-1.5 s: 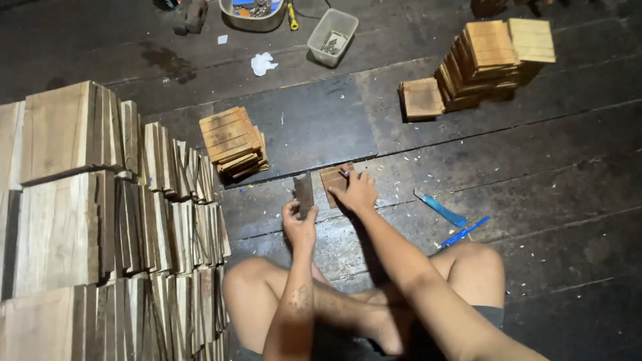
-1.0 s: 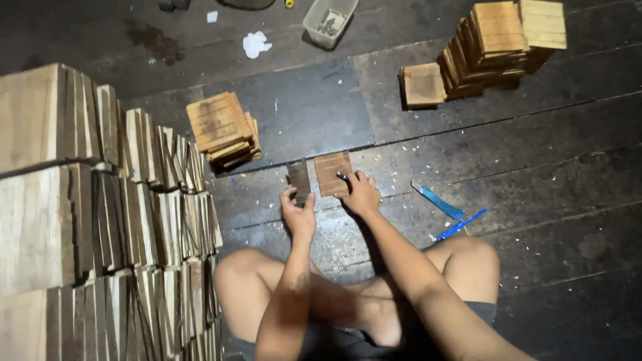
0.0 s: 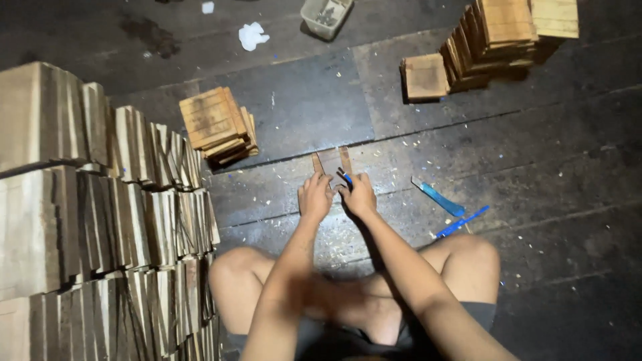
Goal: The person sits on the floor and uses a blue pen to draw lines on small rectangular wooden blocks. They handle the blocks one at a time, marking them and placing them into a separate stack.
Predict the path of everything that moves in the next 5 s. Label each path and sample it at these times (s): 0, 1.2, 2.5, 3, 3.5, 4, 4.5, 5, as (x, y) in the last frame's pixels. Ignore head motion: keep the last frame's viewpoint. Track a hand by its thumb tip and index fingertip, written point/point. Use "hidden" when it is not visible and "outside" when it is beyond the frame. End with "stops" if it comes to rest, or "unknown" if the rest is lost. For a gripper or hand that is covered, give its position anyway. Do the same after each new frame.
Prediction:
blue pen: (345, 178) (350, 178) (352, 158) (359, 178) (357, 158) (369, 208) (367, 160) (322, 167)
flat grey notched template: (332, 165) (334, 168) (332, 165) (333, 166) (334, 167) (333, 166) (329, 166) (338, 184)
left hand: (330, 193)/(332, 178) (335, 192)/(334, 179) (337, 184)/(337, 170) (334, 179)/(337, 175) (336, 181)/(338, 177) (337, 177)/(337, 175) (366, 202)/(347, 179) (358, 197)/(357, 196)
right hand: (341, 189)/(346, 181) (349, 188)/(349, 176) (344, 155)/(347, 154) (351, 174)/(355, 177) (350, 156)/(353, 156) (360, 205)/(364, 206) (356, 161)/(361, 159) (318, 181)/(319, 175)

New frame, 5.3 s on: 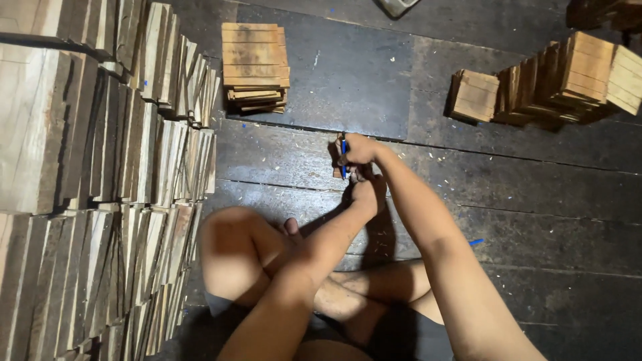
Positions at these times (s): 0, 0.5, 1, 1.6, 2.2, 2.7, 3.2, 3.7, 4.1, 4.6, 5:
blue pen: (344, 155) (346, 100) (348, 113) (377, 201) (361, 192) (363, 192) (368, 188) (362, 189) (380, 159) (370, 131) (375, 120)
flat grey notched template: (356, 170) (355, 155) (357, 157) (355, 151) stops
left hand: (373, 184)/(376, 189) (374, 188)/(370, 168) (376, 201)/(370, 171) (348, 160)/(340, 146) (353, 160)/(336, 140) stops
right hand: (336, 166)/(341, 160) (339, 118)/(343, 113) (347, 124)/(342, 120) (368, 192)/(374, 198) (355, 179)/(361, 189) (356, 181)/(363, 190) (362, 179)/(367, 188) (358, 179)/(361, 188) (371, 153)/(379, 156) (358, 129)/(363, 131) (361, 128)/(365, 125)

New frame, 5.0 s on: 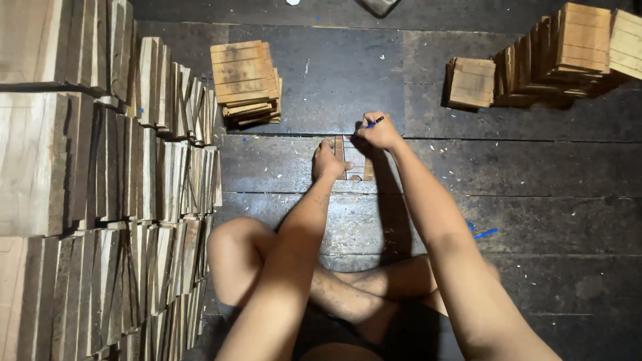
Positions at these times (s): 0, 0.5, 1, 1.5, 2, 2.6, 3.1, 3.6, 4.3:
blue pen: (373, 123) (372, 125) (368, 130) (354, 108) (425, 187) (438, 194) (474, 107) (477, 88) (378, 167)
flat grey notched template: (353, 157) (353, 157) (353, 158) (355, 154) (377, 176) (386, 199) (386, 199) (386, 199) (334, 197)
reddish-brown wooden block: (353, 158) (353, 158) (353, 158) (353, 158) (353, 158) (351, 141) (250, 60) (246, 66) (246, 66)
tan wooden block: (471, 82) (471, 82) (471, 82) (471, 82) (471, 82) (471, 82) (471, 82) (475, 76) (372, 158)
left hand: (352, 168)/(333, 148) (352, 167)/(335, 149) (352, 165)/(337, 146) (353, 162)/(337, 145) (371, 177)/(366, 165) (373, 162)/(337, 133) (289, 80)/(242, 61) (402, 191)/(389, 146) (345, 211)/(324, 180)
right hand: (360, 132)/(364, 129) (367, 133)/(371, 132) (355, 130)/(359, 131) (358, 125)/(355, 123) (411, 173)/(413, 167) (430, 180)/(430, 174) (472, 109)/(475, 97) (447, 94)/(482, 85) (349, 179)/(382, 158)

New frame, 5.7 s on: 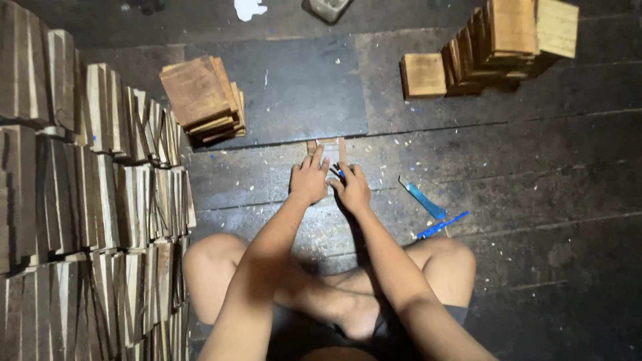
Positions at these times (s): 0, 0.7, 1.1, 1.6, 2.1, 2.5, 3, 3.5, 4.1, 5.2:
blue pen: (340, 172) (355, 157) (349, 154) (360, 167) (360, 192) (353, 175) (357, 155) (321, 164) (319, 165) (339, 136)
flat grey notched template: (329, 157) (331, 157) (329, 158) (331, 160) (330, 159) (330, 160) (328, 162) (333, 180) (333, 180) (326, 153)
left hand: (329, 183)/(327, 161) (332, 178)/(330, 157) (333, 176)/(330, 157) (333, 179)/(330, 158) (333, 178)/(329, 158) (332, 178)/(330, 159) (354, 197)/(348, 187) (355, 200)/(344, 186) (363, 208)/(348, 189) (342, 177)/(336, 166)
right hand: (331, 181)/(338, 164) (345, 153)/(350, 153) (342, 150)/(347, 153) (350, 161)/(354, 165) (351, 188)/(359, 191) (344, 172)/(352, 175) (350, 156)/(356, 154) (318, 175)/(320, 169) (318, 175)/(318, 170) (328, 137)/(337, 137)

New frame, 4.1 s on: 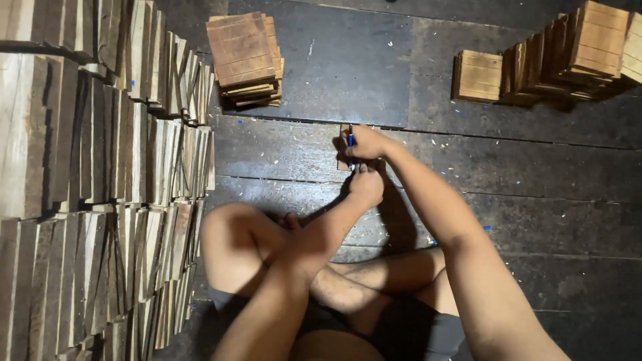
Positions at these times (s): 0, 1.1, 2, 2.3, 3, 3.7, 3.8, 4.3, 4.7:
blue pen: (350, 143) (376, 117) (373, 112) (382, 104) (384, 108) (403, 166) (390, 177) (377, 176) (379, 177)
flat grey notched template: (359, 162) (358, 133) (362, 132) (361, 132) (361, 132) (365, 139) stops
left hand: (384, 196)/(372, 174) (369, 160)/(365, 148) (368, 159)/(366, 147) (369, 159)/(365, 147) (368, 159)/(365, 148) (361, 154)/(352, 126) (360, 148)/(343, 126) stops
right hand: (347, 154)/(347, 149) (364, 116)/(373, 118) (374, 120)/(372, 116) (368, 111)/(374, 109) (371, 115)/(378, 113) (394, 159)/(400, 165) (384, 170)/(389, 175) (368, 169)/(374, 177) (373, 169)/(379, 178)

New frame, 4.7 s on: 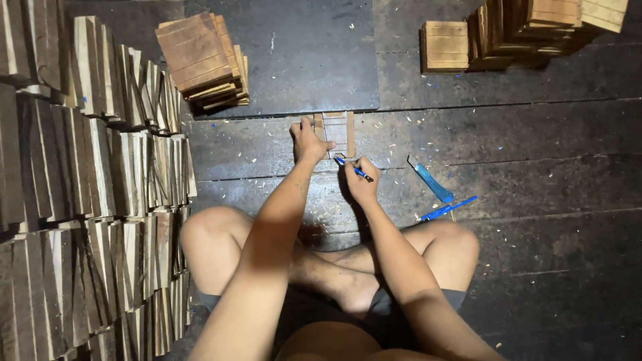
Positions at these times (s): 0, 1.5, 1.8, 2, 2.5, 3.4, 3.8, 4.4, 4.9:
blue pen: (356, 170) (393, 170) (398, 171) (417, 154) (442, 55) (355, 140) (391, 178) (366, 154) (365, 145)
flat grey notched template: (336, 133) (364, 167) (377, 185) (377, 185) (377, 185) (377, 185) (373, 187) (358, 150) (341, 133)
tan wooden block: (334, 134) (334, 134) (331, 128) (336, 132) (182, 50) (185, 62) stops
yellow-brown wooden block: (446, 45) (446, 45) (446, 45) (446, 45) (450, 37) (344, 134) stops
left hand: (336, 145)/(313, 125) (355, 171)/(348, 156) (356, 150)/(328, 130) (358, 159)/(326, 130) (228, 72)/(182, 62) (321, 164)/(324, 144) (334, 160)/(331, 143) (333, 160)/(325, 138) (340, 158)/(335, 138)
right hand: (349, 163)/(357, 171) (391, 161)/(393, 159) (396, 159)/(394, 156) (417, 145)/(419, 139) (427, 57)/(446, 45) (322, 158)/(360, 138) (362, 193)/(396, 174) (347, 164)/(368, 148) (359, 142)/(360, 137)

